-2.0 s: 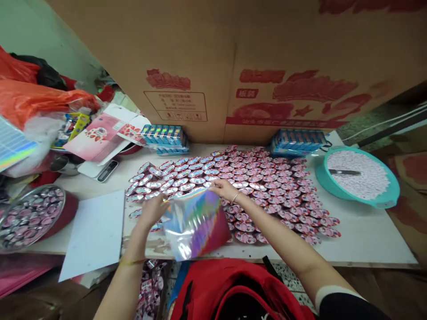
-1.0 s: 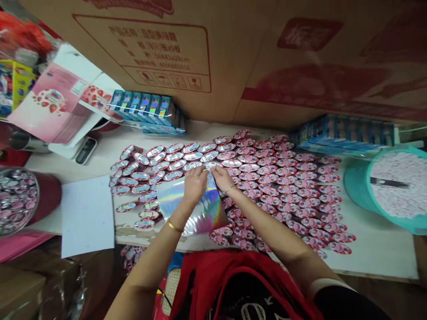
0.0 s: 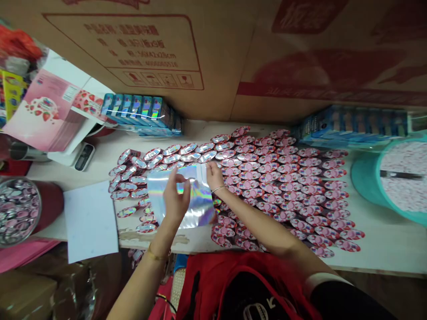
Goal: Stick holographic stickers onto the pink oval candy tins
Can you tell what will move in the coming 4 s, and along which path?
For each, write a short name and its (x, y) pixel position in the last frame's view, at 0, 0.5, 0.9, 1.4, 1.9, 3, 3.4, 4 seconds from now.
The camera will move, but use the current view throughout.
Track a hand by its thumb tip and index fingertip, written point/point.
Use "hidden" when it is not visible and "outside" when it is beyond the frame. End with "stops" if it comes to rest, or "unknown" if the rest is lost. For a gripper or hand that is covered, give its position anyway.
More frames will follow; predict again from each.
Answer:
holographic sticker: (192, 180) (228, 162) (228, 152) (226, 153) (227, 152) (227, 152) hidden hidden
holographic sticker: hidden (202, 149) (207, 143) (218, 151) (231, 161) (230, 161) hidden hidden
left hand: (190, 180)/(180, 163) (218, 160)/(203, 150) (220, 153)/(207, 142) (217, 155)/(208, 143) (225, 159)/(222, 163) (217, 160)/(212, 153) (187, 175)/(182, 173) (188, 184)/(191, 182)
right hand: (207, 165)/(205, 168) (236, 161)/(233, 161) (235, 149)/(235, 152) (233, 149)/(232, 144) (240, 155)/(240, 162) (240, 160)/(242, 150) (201, 169)/(207, 157) (194, 164)/(197, 170)

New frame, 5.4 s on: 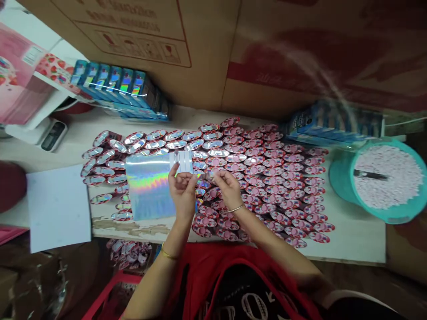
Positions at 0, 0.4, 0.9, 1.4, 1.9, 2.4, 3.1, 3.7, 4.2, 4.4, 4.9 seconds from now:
holographic sticker: (206, 175) (217, 163) (217, 161) (216, 162) (216, 162) (216, 162) hidden hidden hidden hidden hidden
holographic sticker: (177, 156) (194, 142) (202, 144) (209, 157) (216, 171) (214, 171) hidden hidden hidden hidden hidden
holographic sticker: hidden hidden hidden hidden hidden hidden hidden hidden (139, 178) (149, 182) (214, 186)
holographic sticker: hidden hidden hidden hidden hidden hidden hidden hidden hidden (110, 169) (193, 167)
left hand: (195, 174)/(178, 163) (208, 160)/(192, 148) (208, 160)/(200, 147) (207, 160)/(203, 157) (208, 170)/(207, 172) (199, 169)/(195, 160) (152, 165)/(156, 159) (147, 166)/(148, 154) (138, 182)/(118, 167) (141, 186)/(115, 174) (205, 185)/(194, 170)
right hand: (214, 174)/(213, 178) (229, 160)/(226, 167) (224, 160)/(224, 164) (227, 160)/(228, 153) (222, 168)/(223, 172) (226, 171)/(225, 159) (158, 159)/(162, 162) (161, 155)/(166, 159) (160, 157)/(163, 157) (169, 170)/(170, 168) (224, 186)/(225, 190)

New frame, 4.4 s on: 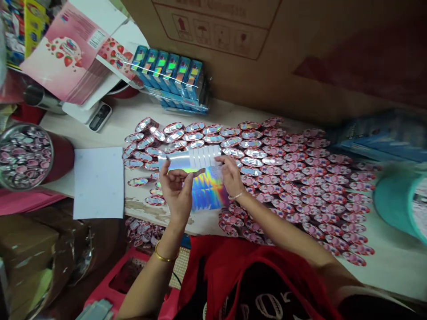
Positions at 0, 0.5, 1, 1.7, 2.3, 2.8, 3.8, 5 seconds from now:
holographic sticker: (199, 172) (252, 184) (251, 179) (250, 179) (250, 179) hidden hidden hidden
holographic sticker: (166, 154) (233, 162) (243, 158) (249, 195) (247, 192) hidden hidden hidden
left hand: (191, 174)/(168, 159) (243, 181)/(233, 165) (243, 175)/(241, 160) (240, 196)/(238, 199) (240, 196)/(236, 194) (184, 161)/(182, 151) (175, 162)/(175, 150) (229, 231)/(209, 215)
right hand: (216, 162)/(212, 160) (262, 185)/(261, 189) (260, 182)/(259, 182) (259, 191)/(260, 196) (255, 188)/(253, 182) (223, 171)/(222, 161) (189, 149)/(192, 154) (247, 226)/(247, 229)

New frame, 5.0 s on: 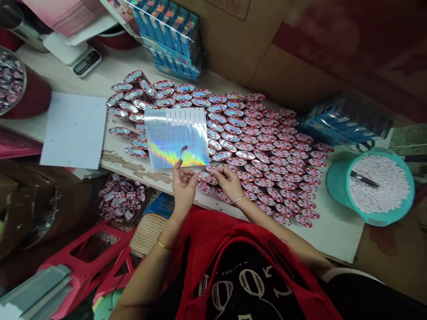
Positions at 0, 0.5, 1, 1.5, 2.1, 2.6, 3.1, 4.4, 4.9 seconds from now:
holographic sticker: (204, 172) (195, 124) (187, 123) hidden hidden hidden hidden hidden hidden
holographic sticker: (183, 150) (195, 153) (206, 155) (217, 157) (231, 168) (228, 167) (223, 166) hidden hidden
left hand: (198, 172)/(182, 159) (185, 118)/(180, 96) (182, 114)/(173, 101) (208, 156)/(202, 159) (226, 167)/(221, 169) (220, 167)/(220, 168) (181, 134)/(179, 127) (147, 116)/(145, 102) (154, 127)/(161, 114)
right hand: (215, 170)/(215, 177) (201, 139)/(200, 132) (190, 129)/(187, 128) (238, 150)/(225, 157) (238, 169)/(237, 174) (235, 167)/(235, 170) (232, 162)/(234, 154) (167, 107)/(170, 113) (167, 108)/(169, 113)

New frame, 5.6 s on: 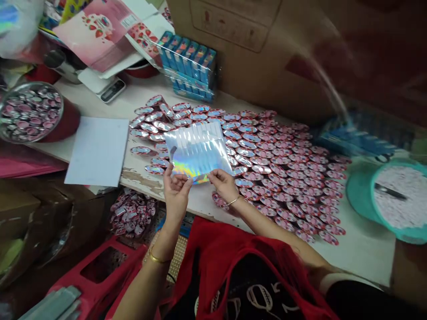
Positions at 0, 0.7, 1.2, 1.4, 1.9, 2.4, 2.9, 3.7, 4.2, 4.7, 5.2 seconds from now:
holographic sticker: (201, 179) (235, 186) (234, 186) (234, 186) (235, 188) (235, 188) hidden hidden hidden hidden hidden
holographic sticker: (172, 153) (228, 160) (228, 175) (228, 181) (229, 196) stops
left hand: (193, 179)/(173, 163) (228, 182)/(227, 163) (227, 181)/(232, 165) (227, 180)/(229, 166) (221, 191)/(218, 192) (221, 189)/(220, 189) (181, 153)/(181, 147) (165, 133)/(167, 131) (167, 142)/(167, 143) (167, 129)/(167, 114) (151, 147)/(134, 126)
right hand: (208, 174)/(209, 180) (242, 190)/(241, 195) (239, 191)/(238, 192) (240, 191)/(242, 188) (238, 196)/(235, 201) (236, 196)/(235, 200) (225, 182)/(224, 179) (173, 128)/(175, 133) (180, 122)/(181, 128) (176, 122)/(177, 128) (172, 123)/(175, 122)

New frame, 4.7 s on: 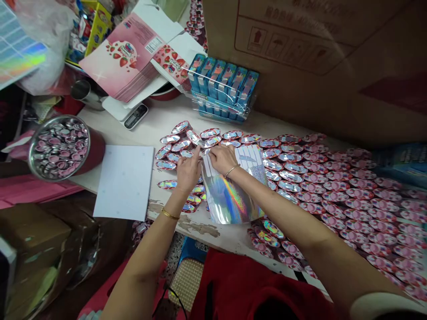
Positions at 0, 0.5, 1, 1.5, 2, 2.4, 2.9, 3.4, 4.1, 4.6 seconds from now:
holographic sticker: hidden hidden (288, 257) (283, 265) (268, 247) stops
holographic sticker: hidden hidden (269, 246) (283, 251) (299, 269) (313, 283) (329, 301) (321, 282) (310, 269) (313, 277)
left hand: (200, 162)/(201, 145) (194, 199)/(176, 179) (274, 267)/(256, 236) (277, 262)/(270, 238) (261, 239)/(266, 222) (261, 238)/(260, 221) (313, 289)/(300, 282) (301, 264)/(295, 264) (291, 253)/(286, 247) (222, 188)/(210, 180)
right hand: (211, 153)/(211, 158) (210, 159)/(210, 154) (299, 266)/(291, 264) (292, 269)/(293, 276) (275, 252)/(274, 256) (278, 255)/(277, 251) (332, 294)/(314, 286) (319, 276)/(317, 281) (310, 267)/(312, 264) (291, 198)/(289, 190)

